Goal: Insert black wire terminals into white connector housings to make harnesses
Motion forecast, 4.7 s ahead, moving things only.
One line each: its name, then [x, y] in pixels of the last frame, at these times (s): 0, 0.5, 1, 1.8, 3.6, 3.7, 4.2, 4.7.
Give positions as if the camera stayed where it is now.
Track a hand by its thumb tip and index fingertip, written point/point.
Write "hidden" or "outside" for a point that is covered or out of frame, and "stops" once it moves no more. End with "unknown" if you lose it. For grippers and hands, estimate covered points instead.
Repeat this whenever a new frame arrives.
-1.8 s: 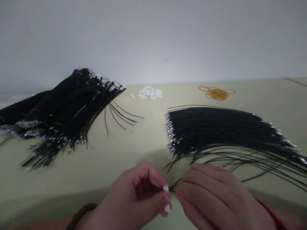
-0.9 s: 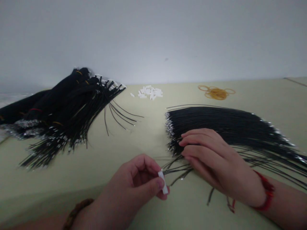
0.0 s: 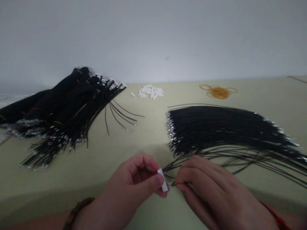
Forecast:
white connector housing: [163, 180] [163, 181] [163, 180] [163, 184] [171, 178] [171, 180] [164, 181] [161, 179]
black wire with metal terminals: [237, 170] [238, 173] [238, 175] [241, 179] [269, 185] [271, 187] [260, 187] [260, 189]
left hand: [167, 175]/[159, 174] [167, 176]/[160, 176] [167, 177]/[160, 174] [170, 185]/[160, 178] [154, 185]/[150, 179] [166, 172]/[161, 172] [174, 181]/[165, 185] [170, 183]/[157, 184]
right hand: [186, 181]/[180, 184] [183, 184]/[178, 190] [183, 185]/[177, 190] [184, 191]/[182, 199] [193, 185]/[184, 189] [193, 187]/[182, 190] [185, 188]/[176, 190] unknown

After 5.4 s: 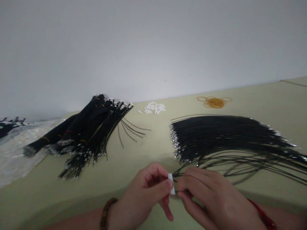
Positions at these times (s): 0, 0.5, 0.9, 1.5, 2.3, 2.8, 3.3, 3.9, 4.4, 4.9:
white connector housing: [171, 184] [170, 184] [169, 181] [167, 175] [167, 177] [168, 179] [170, 185] [171, 185] [174, 191] [171, 182]
black wire with metal terminals: hidden hidden hidden [249, 160] [228, 171] [225, 171] [228, 174] [233, 180] hidden hidden
left hand: [177, 182]/[172, 187] [176, 181]/[171, 186] [176, 179]/[171, 184] [172, 174]/[169, 178] [170, 175]/[172, 178] [170, 177]/[174, 180] [175, 183]/[176, 186] [179, 183]/[174, 185] [163, 194]/[169, 176] [171, 196]/[170, 185]
right hand: [186, 188]/[182, 195] [190, 157]/[184, 156] [190, 152]/[188, 152] [202, 159]/[199, 161] [194, 187]/[186, 190] [197, 188]/[185, 193] [202, 194]/[190, 199] [185, 192]/[180, 194] [200, 142]/[196, 138] [198, 133]/[202, 132]

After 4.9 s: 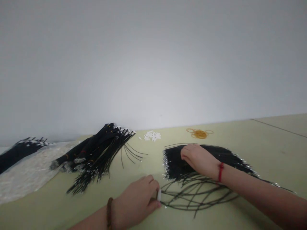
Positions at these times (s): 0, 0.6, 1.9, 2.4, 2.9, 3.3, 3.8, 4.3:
white connector housing: [159, 195] [157, 186] [157, 182] [161, 187] [138, 178] [157, 180] [159, 214] [163, 209]
black wire with metal terminals: hidden [224, 190] hidden [196, 179] hidden hidden hidden hidden
left hand: [158, 205]/[159, 198] [158, 193]/[162, 182] [159, 184]/[158, 177] [165, 190]/[161, 182] [134, 181]/[143, 189] [154, 191]/[157, 180] [169, 224]/[161, 212] [174, 215]/[165, 206]
right hand: [182, 157]/[185, 157] [176, 179]/[176, 183] unknown

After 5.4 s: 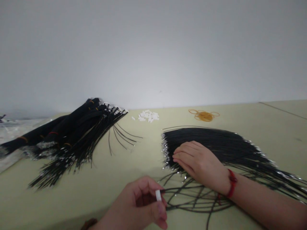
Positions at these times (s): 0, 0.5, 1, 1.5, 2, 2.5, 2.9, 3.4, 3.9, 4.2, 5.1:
black wire with metal terminals: hidden [227, 183] [224, 182] [216, 182] hidden hidden hidden hidden hidden hidden hidden
black wire with metal terminals: hidden hidden hidden hidden hidden hidden [220, 178] [219, 184] [222, 186] [224, 187] hidden
left hand: [169, 206]/[163, 197] [171, 206]/[162, 203] [167, 207]/[159, 203] [171, 218]/[159, 207] [172, 209]/[162, 204] [171, 202]/[164, 200] [169, 202]/[159, 201] [169, 205]/[160, 203] [171, 210]/[163, 206] [172, 209]/[164, 207] [174, 205]/[163, 202]
right hand: [176, 159]/[174, 160] [179, 192]/[173, 193] [182, 201]/[174, 198] [172, 201]/[174, 200] [176, 154]/[177, 156] [172, 159]/[171, 160] [177, 180]/[177, 184] [173, 195]/[176, 203] [173, 198]/[178, 207] [173, 201]/[177, 208] [177, 159]/[177, 159]

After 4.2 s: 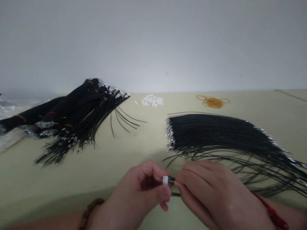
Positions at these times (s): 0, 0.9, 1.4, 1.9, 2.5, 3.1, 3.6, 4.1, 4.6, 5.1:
white connector housing: [166, 185] [166, 183] [164, 178] [163, 179] [164, 179] [166, 181] [162, 175] [163, 179] [165, 180] [165, 182]
black wire with metal terminals: hidden hidden hidden hidden hidden hidden [244, 165] [240, 174] stops
left hand: [180, 191]/[170, 188] [182, 187]/[169, 183] [178, 181]/[167, 178] [177, 183]/[165, 180] [177, 182]/[168, 182] [181, 186]/[168, 182] [172, 176]/[165, 172] [171, 179]/[165, 179] [175, 182]/[166, 178] [176, 189]/[167, 183]
right hand: [181, 183]/[183, 190] [183, 144]/[182, 144] [186, 172]/[184, 176] [186, 180]/[188, 188] [186, 182]/[188, 191] [182, 155]/[179, 152] [188, 171]/[185, 171] [183, 186]/[186, 192] [185, 189]/[187, 195] [190, 188]/[191, 196]

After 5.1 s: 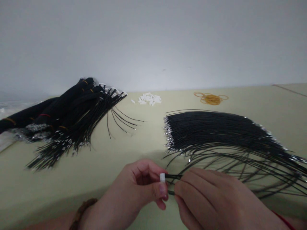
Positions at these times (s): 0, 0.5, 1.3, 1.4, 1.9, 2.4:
white connector housing: [163, 184] [162, 183] [160, 178] [160, 178] [161, 179] [161, 180]
black wire with metal terminals: hidden hidden [251, 170] [250, 170] [246, 171] [244, 174]
left hand: [175, 191]/[166, 185] [171, 183]/[163, 177] [168, 176]/[165, 175] [168, 176]/[164, 175] [169, 179]/[165, 178] [170, 180]/[164, 178]
right hand: [189, 190]/[190, 198] [180, 143]/[178, 142] [187, 186]/[193, 195] [188, 184]/[194, 193] [191, 193]/[188, 196] [189, 203]/[178, 198]

